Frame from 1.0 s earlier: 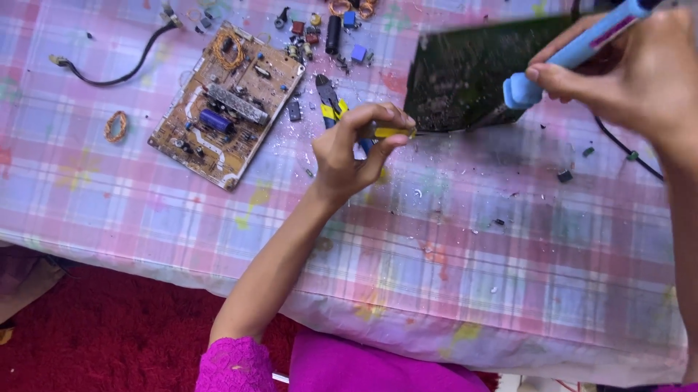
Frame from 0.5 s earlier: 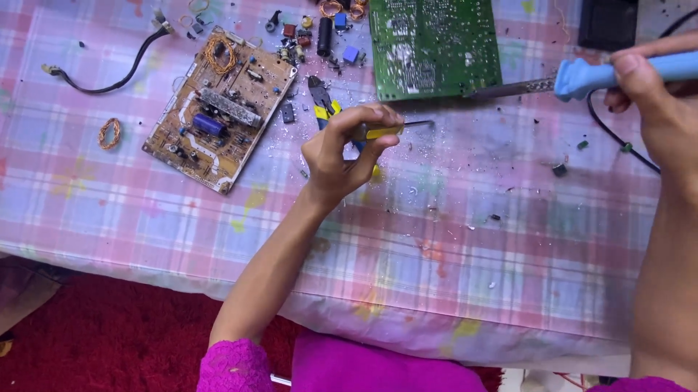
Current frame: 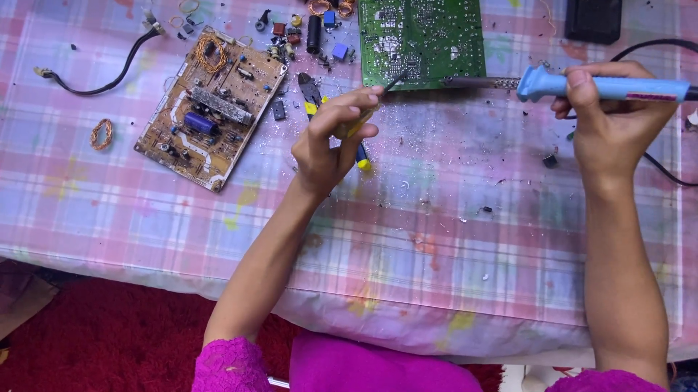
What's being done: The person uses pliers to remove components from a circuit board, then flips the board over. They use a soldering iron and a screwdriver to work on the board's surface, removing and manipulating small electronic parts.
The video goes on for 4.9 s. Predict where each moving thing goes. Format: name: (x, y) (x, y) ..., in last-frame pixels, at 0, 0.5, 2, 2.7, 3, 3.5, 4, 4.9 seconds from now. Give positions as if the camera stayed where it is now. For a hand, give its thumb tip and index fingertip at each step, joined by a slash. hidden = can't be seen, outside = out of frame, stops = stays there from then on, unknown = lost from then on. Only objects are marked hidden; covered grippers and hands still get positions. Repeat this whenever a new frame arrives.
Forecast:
green circuit board: (421, 35) (421, 35) (440, 63) (433, 64) (433, 64) (433, 64) (433, 64) (436, 74)
blue soldering iron: (562, 86) (592, 83) (672, 81) (582, 98) (692, 30) outside (655, 14) (655, 14)
yellow-handled screwdriver: (373, 105) (312, 82) (324, 98) (374, 93) (376, 95) (376, 80) (443, 139) (538, 94)
left hand: (374, 130)/(356, 115) (367, 115)/(374, 119) (400, 126)/(390, 119) (354, 94)/(338, 89) (370, 99)/(360, 89) (380, 106)/(349, 99) (462, 184)/(467, 186) (402, 26)/(374, 15)
right hand: (573, 67)/(576, 74) (607, 68)/(611, 78) outside/(685, 74) (605, 79)/(599, 92) outside outside (489, 125)/(448, 119) (535, 123)/(534, 106)

